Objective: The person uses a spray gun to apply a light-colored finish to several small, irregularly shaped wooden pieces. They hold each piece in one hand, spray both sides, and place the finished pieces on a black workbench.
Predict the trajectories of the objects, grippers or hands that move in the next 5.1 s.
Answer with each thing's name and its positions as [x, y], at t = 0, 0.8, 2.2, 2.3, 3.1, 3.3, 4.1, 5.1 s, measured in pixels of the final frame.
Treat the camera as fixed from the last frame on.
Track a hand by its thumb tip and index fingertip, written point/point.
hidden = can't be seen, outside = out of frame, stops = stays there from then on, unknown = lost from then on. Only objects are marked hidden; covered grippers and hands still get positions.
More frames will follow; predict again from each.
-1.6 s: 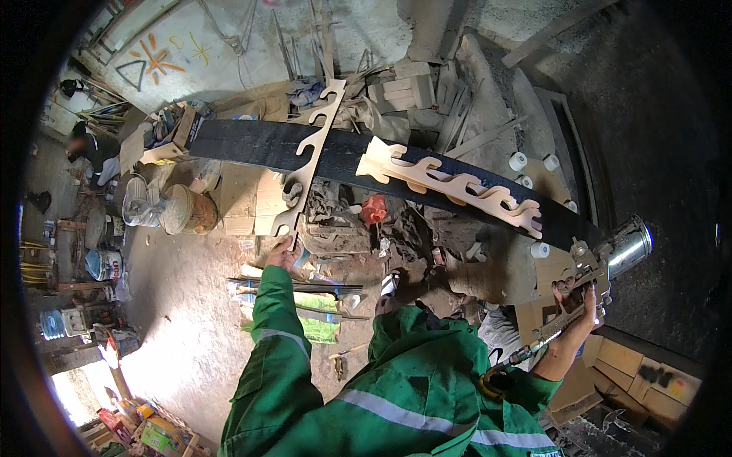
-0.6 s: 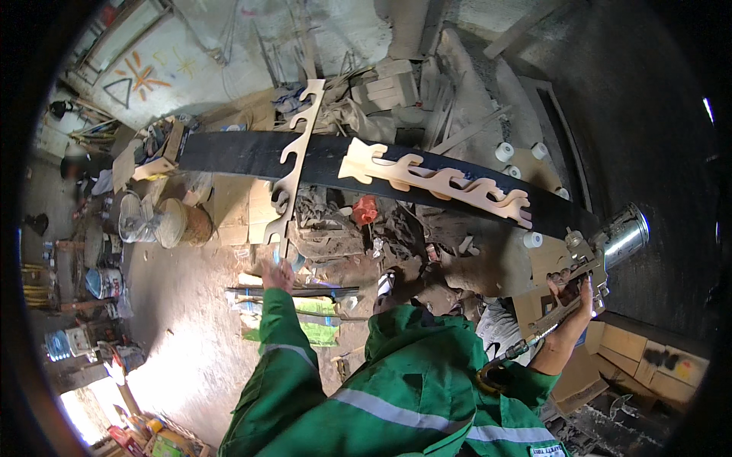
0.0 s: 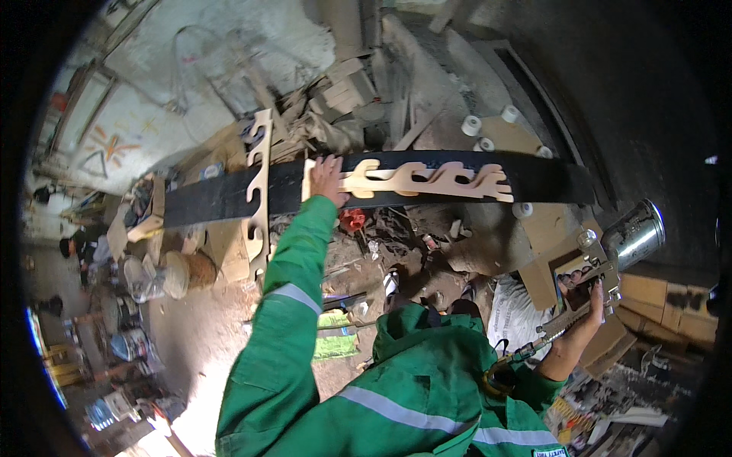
metal spray gun with paint cup: [604, 272] [614, 276] [669, 314] [670, 313] [694, 311] [697, 308] [703, 277] [699, 255]
notched wooden rack piece: [406, 183] [405, 178] [570, 145] [570, 136] [589, 38] [591, 47] [602, 77] [601, 84]
left hand: [342, 196]/[338, 164] [342, 182]/[340, 169] [568, 319]/[572, 292] [568, 309]/[572, 284] [489, 78]/[493, 60] [493, 77]/[498, 62] [513, 89]/[514, 74] [538, 118]/[532, 103]
right hand: [598, 285]/[588, 270] [612, 291]/[602, 277] [660, 329]/[661, 312] [661, 329]/[661, 312] [683, 327]/[682, 314] [685, 319]/[688, 309] [692, 284]/[693, 282] [687, 261]/[688, 258]

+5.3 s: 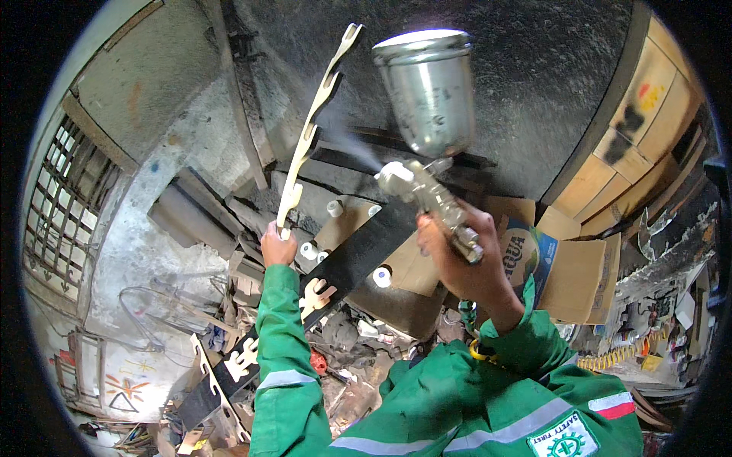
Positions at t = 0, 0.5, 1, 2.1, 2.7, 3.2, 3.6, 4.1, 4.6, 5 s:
metal spray gun with paint cup: [428, 185] [461, 144] [454, 228] [401, 226] [384, 240] [392, 217] [423, 204] [466, 187] [476, 213] [449, 233]
notched wooden rack piece: [309, 130] [315, 131] [290, 153] [298, 133] [297, 130] [304, 133] [329, 130] [349, 105] [318, 137] [287, 177]
left hand: [287, 231]/[279, 223] [294, 237]/[285, 228] [331, 260]/[313, 250] [291, 230]/[283, 224] [302, 228]/[294, 222] [313, 233]/[307, 228] [385, 240]/[364, 237] [417, 254]/[404, 232] [341, 183]/[342, 168] [216, 134]/[233, 124]
right hand: [424, 225]/[425, 220] [444, 187]/[443, 185] [457, 269]/[437, 256] [409, 268]/[415, 253] [398, 276]/[404, 261] [395, 257]/[402, 239] [396, 237]/[406, 219] [436, 228]/[438, 217] [446, 257]/[449, 243] [432, 275]/[433, 265]

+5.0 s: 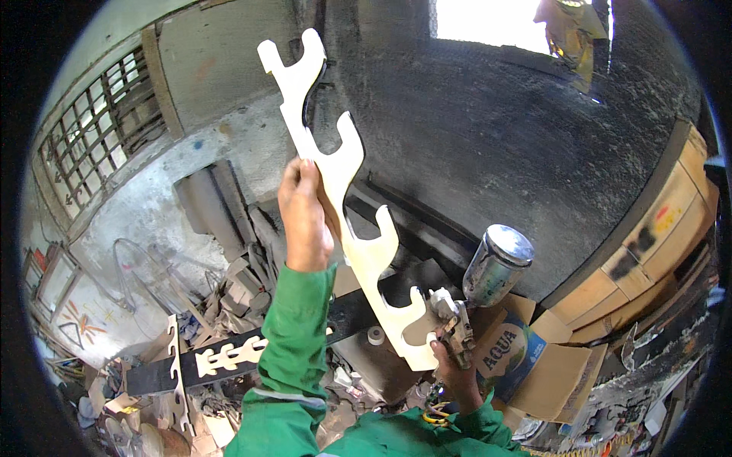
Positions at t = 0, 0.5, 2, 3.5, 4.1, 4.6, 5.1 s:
metal spray gun with paint cup: [460, 313] [452, 316] [520, 342] [507, 332] [479, 334] [487, 339] [495, 339]
notched wooden rack piece: [347, 223] [320, 223] [380, 215] [423, 273] [421, 281] [422, 283] [412, 280]
left hand: [303, 159]/[320, 156] [246, 77]/[259, 81] [398, 244]/[410, 235] [409, 270]/[396, 269] [406, 277]/[390, 288] [404, 283]/[395, 284] [382, 269]/[375, 259]
right hand: [434, 345]/[438, 337] [429, 346]/[432, 337] [491, 390]/[508, 367] [483, 365]/[494, 349] [473, 374]/[481, 356] [478, 379]/[485, 358] [476, 377]/[491, 357]

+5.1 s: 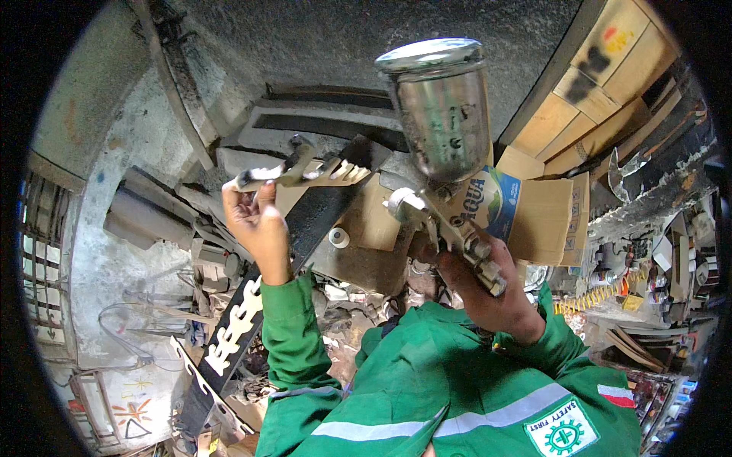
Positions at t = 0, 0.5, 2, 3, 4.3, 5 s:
metal spray gun with paint cup: [441, 208] [403, 226] [393, 191] [392, 197] [378, 192] [383, 196]
notched wooden rack piece: [311, 175] [317, 184] [295, 164] [280, 169] [277, 174] [295, 144]
left hand: [270, 181]/[255, 175] [294, 199]/[275, 209] [260, 148]/[240, 151] [223, 165]/[209, 164] [230, 173]/[218, 184] [247, 106]/[234, 109]
right hand: [437, 266]/[445, 233] [412, 269]/[416, 252] [385, 217]/[386, 212] [381, 218]/[385, 219] [372, 210]/[375, 209] [376, 212]/[381, 218]

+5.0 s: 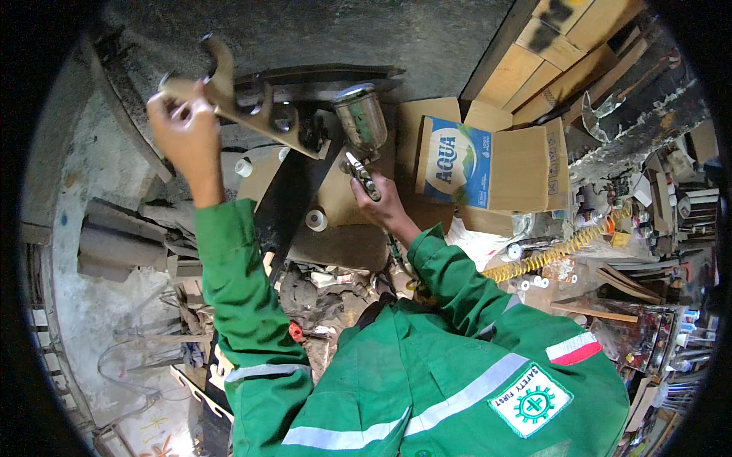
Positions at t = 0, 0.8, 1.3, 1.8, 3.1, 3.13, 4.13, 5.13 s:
metal spray gun with paint cup: [360, 165] [409, 127] [383, 106] [418, 81] [448, 119] [447, 119] [385, 159] [450, 131]
notched wooden rack piece: [258, 121] [171, 181] [162, 177] [166, 176] [217, 212] [219, 210] [190, 106] [253, 215]
left hand: [199, 88]/[185, 95] [117, 313]/[115, 316] [121, 324]/[118, 329] [129, 316]/[126, 317] [152, 250]/[142, 254] [153, 250]/[143, 252] [177, 206]/[177, 222] [185, 301]/[186, 301]
right hand: [356, 183]/[362, 189] [407, 164]/[408, 149] [391, 140]/[392, 133] [417, 111]/[401, 109] [451, 144]/[436, 150] [449, 146]/[434, 151] [425, 222]/[412, 198] [459, 175]/[445, 160]

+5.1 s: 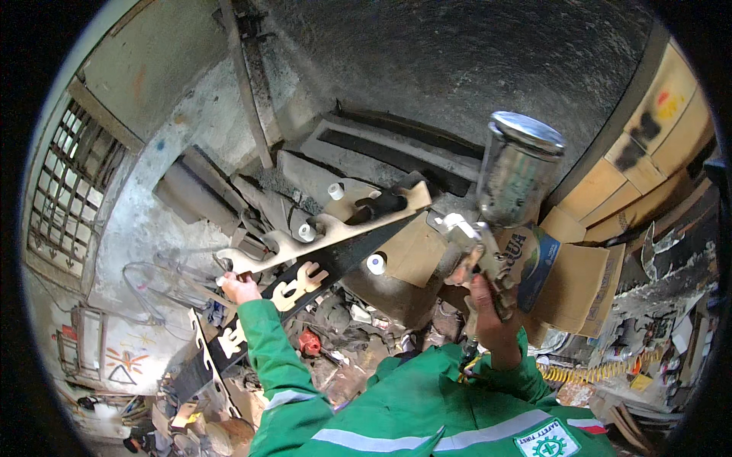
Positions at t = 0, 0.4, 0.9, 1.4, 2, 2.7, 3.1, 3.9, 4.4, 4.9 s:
metal spray gun with paint cup: [484, 240] [541, 236] [517, 197] [442, 165] [489, 118] [383, 223] [477, 154] [429, 228] [501, 219] [468, 125]
notched wooden rack piece: [326, 235] [367, 279] [289, 185] [285, 145] [293, 154] [319, 127] [316, 139] [261, 209] [320, 193] [372, 216]
left hand: [238, 270]/[238, 270] [276, 341]/[279, 337] [231, 287]/[237, 286] [224, 252]/[229, 249] [221, 259]/[226, 255] [253, 205]/[260, 199] [235, 241]/[241, 237] [180, 223]/[174, 220] [283, 145]/[276, 141] [353, 157]/[351, 144]
right hand: [476, 277]/[471, 262] [535, 275]/[524, 253] [504, 240]/[502, 220] [446, 211]/[455, 203] [471, 152]/[469, 152] [387, 263]/[396, 258] [463, 188]/[458, 185] [430, 256]/[422, 256] [485, 246]/[475, 237] [424, 180]/[439, 142]

